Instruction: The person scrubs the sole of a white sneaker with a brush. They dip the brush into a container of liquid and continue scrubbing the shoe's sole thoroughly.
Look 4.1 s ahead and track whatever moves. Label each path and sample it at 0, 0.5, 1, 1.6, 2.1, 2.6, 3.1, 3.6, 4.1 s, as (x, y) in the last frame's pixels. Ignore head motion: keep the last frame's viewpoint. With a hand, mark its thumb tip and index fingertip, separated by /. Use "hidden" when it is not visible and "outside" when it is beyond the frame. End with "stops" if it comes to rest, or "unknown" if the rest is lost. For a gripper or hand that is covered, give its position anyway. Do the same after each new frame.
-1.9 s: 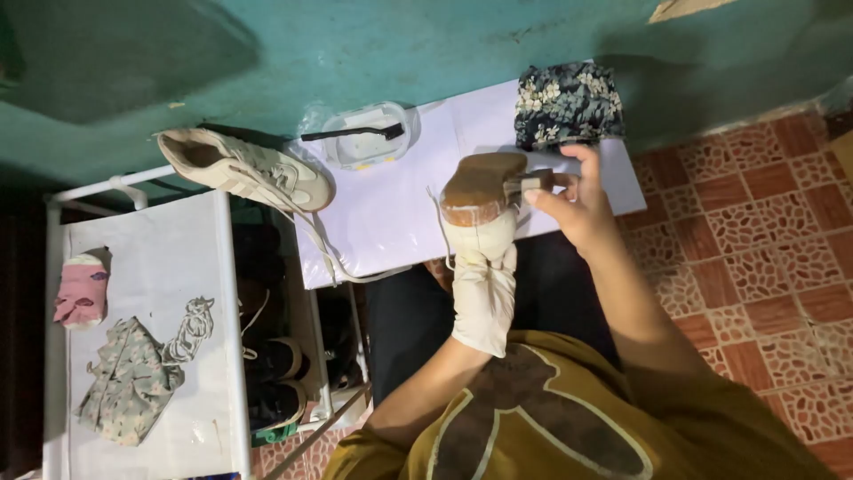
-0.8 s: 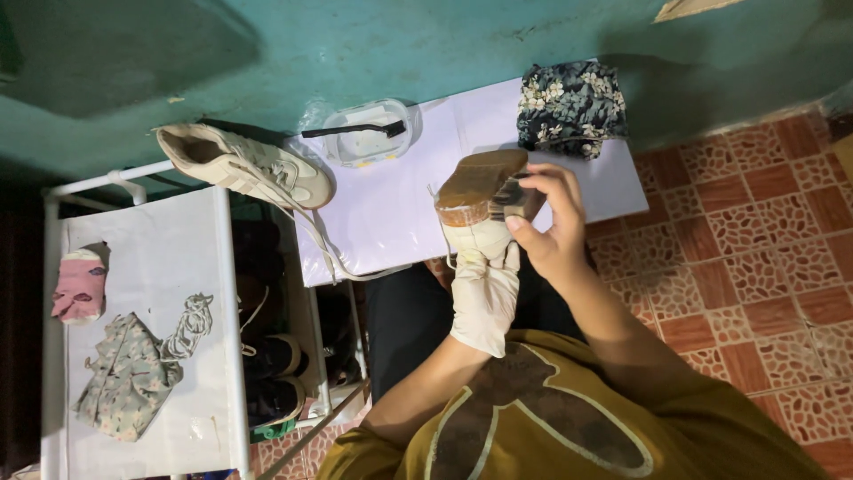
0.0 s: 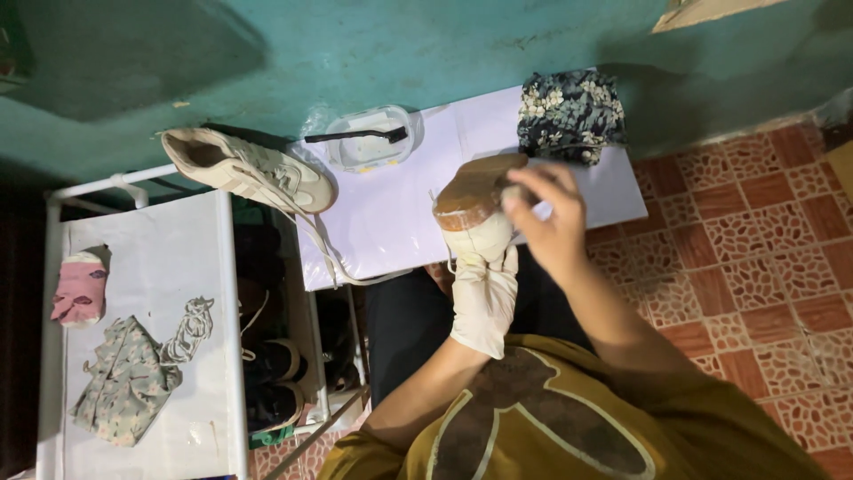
wooden scrub brush: (517, 188) (519, 184) (509, 209) (517, 204) (513, 211) (532, 184) (534, 185) (519, 199) (516, 204)
left hand: (473, 240)/(468, 223) (473, 238)/(466, 222) (478, 235)/(468, 213) (473, 245)/(469, 226) (473, 243)/(468, 222) (475, 251)/(462, 238) (473, 256)/(464, 239) (469, 252)/(461, 238) (464, 254)/(458, 239)
right hand: (506, 199)/(510, 175) (507, 195)/(516, 167) (500, 225)/(507, 198) (511, 213)/(533, 203) (500, 226)/(525, 212) (523, 188)/(542, 179) (523, 187)/(541, 178) (510, 206)/(530, 191) (505, 216)/(526, 204)

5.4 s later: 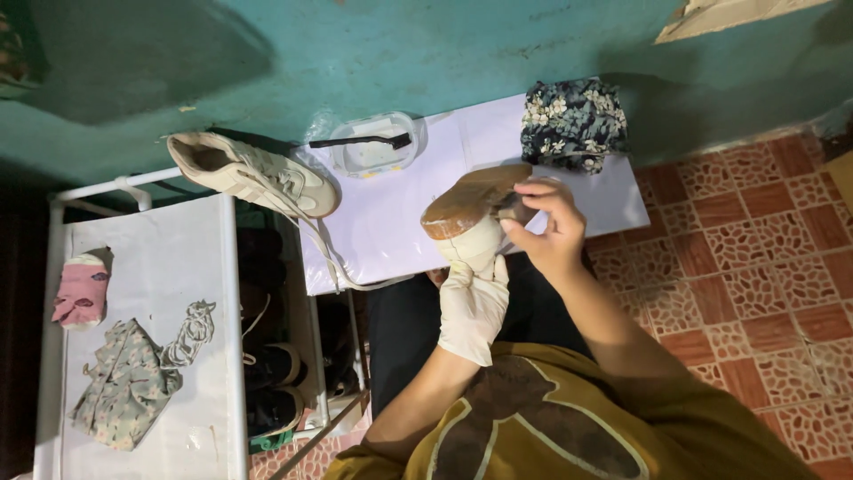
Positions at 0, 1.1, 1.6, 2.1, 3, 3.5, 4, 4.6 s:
wooden scrub brush: (516, 207) (518, 199) (523, 176) (528, 170) (532, 167) (510, 180) (526, 164) (527, 164)
left hand: (463, 255)/(455, 242) (467, 254)/(493, 237) (463, 259)/(486, 245) stops
right hand: (499, 217)/(521, 203) (498, 210)/(522, 195) (503, 179)/(524, 172) (511, 171)/(528, 166) (517, 164)/(534, 160) (492, 183)/(507, 176) (514, 165)/(530, 160) (508, 165)/(525, 159)

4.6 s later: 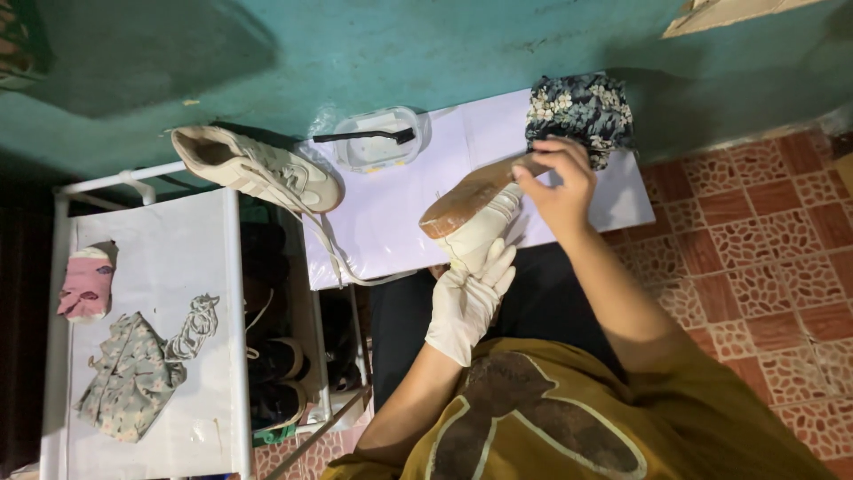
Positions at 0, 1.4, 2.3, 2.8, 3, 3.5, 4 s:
white sneaker with brown sole: (476, 212) (537, 231) (508, 221) (484, 225) stops
wooden scrub brush: (532, 164) (604, 173) (589, 211) (547, 191) (533, 204) (554, 175) (533, 197)
left hand: (468, 259)/(487, 246) (514, 273)/(514, 259) (486, 259)/(492, 243) (461, 264)/(473, 248) (465, 264)/(475, 248) (465, 267)/(479, 255) (471, 266)/(490, 256)
right hand: (513, 164)/(530, 159) (600, 160)/(618, 161) (618, 220)/(603, 197) (530, 190)/(542, 177) (512, 209)/(528, 192) (541, 173)/(559, 167) (511, 199)/(528, 191)

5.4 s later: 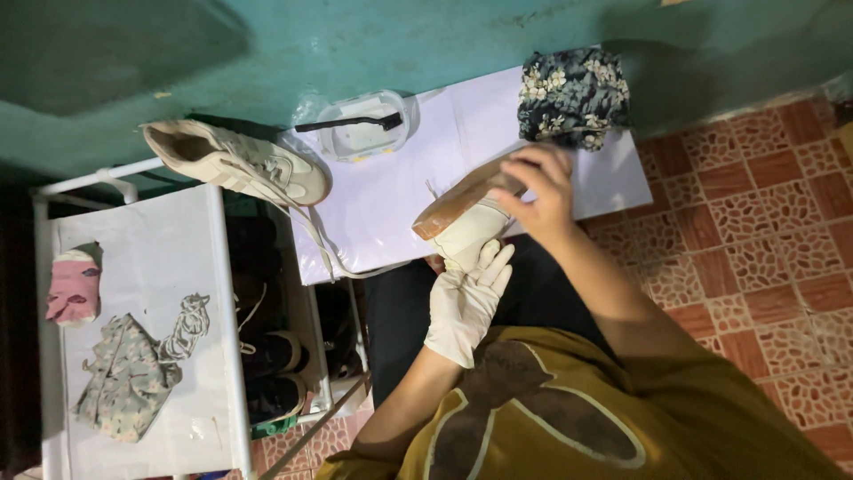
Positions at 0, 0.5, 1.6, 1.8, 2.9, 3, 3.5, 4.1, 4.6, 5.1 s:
wooden scrub brush: (514, 177) (520, 170) (519, 179) (528, 169) (527, 177) (540, 162) (525, 171) (535, 162) (556, 148) (556, 143)
right hand: (487, 186)/(501, 166) (498, 176)/(512, 153) (500, 196)/(514, 170) (509, 187)/(524, 158) (506, 200)/(523, 165) (524, 183)/(543, 150) (502, 195)/(518, 159) (512, 184)/(530, 148) (540, 161)/(561, 132) (541, 156)/(561, 128)

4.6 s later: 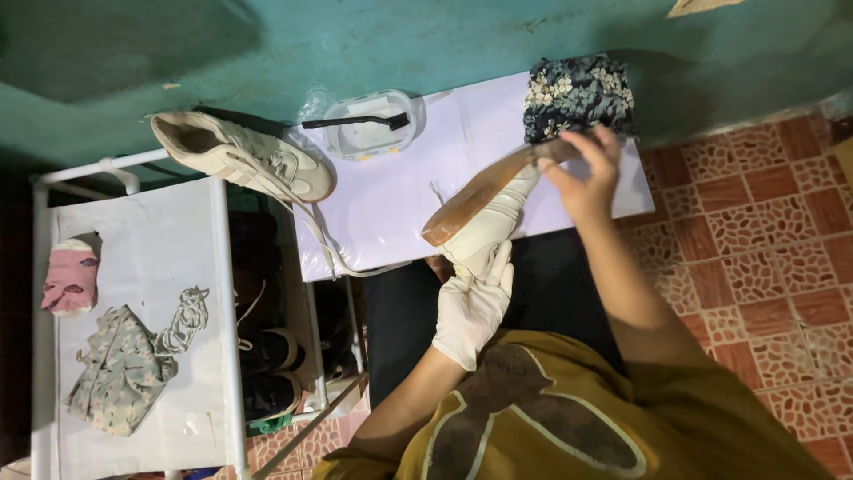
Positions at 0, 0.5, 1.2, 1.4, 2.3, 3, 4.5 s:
wooden scrub brush: (557, 151) (557, 145) (536, 181) (555, 162) (556, 164) (532, 178) (533, 203)
left hand: (465, 264)/(481, 241) (476, 264)/(490, 245) (500, 267)/(503, 250) (497, 267)/(498, 252) (491, 265)/(494, 255) (482, 265)/(487, 251) (463, 248)/(470, 222)
right hand: (541, 164)/(563, 135) (542, 159)/(562, 131) (517, 201)/(532, 164) (530, 190)/(548, 157) (539, 186)/(556, 156) (515, 203)/(527, 169) (518, 231)/(536, 191)

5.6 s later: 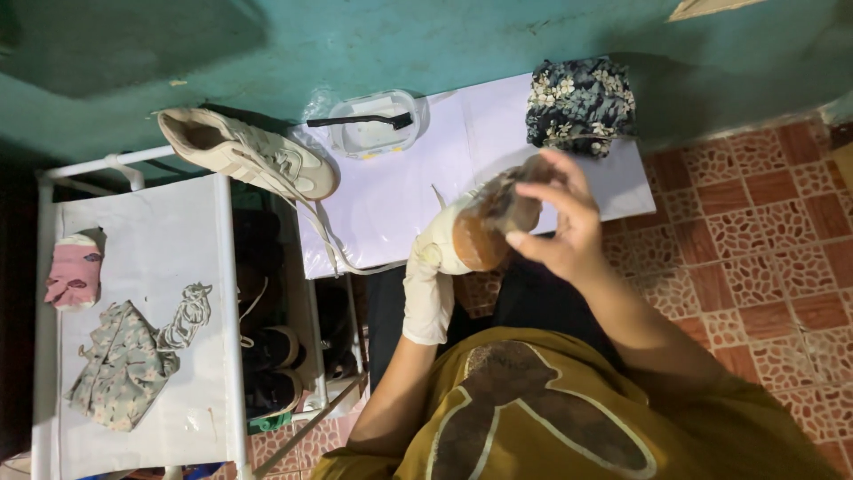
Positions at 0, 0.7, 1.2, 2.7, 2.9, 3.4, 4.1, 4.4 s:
wooden scrub brush: (517, 200) (520, 223) (521, 201) (521, 230) (534, 208) (510, 242) (533, 212) (534, 214)
left hand: (442, 229)/(448, 218) (448, 232)/(450, 224) (456, 235)/(453, 220) (446, 229)/(442, 203) (445, 226)/(443, 204) (434, 231)/(438, 217) (433, 240)/(440, 240) (440, 239)/(445, 245)
right hand: (504, 237)/(519, 189) (503, 276)/(515, 222) (505, 234)/(517, 191) (509, 280)/(523, 226) (523, 233)/(538, 193) (495, 290)/(506, 241) (516, 247)/(543, 202) (518, 250)/(543, 203)

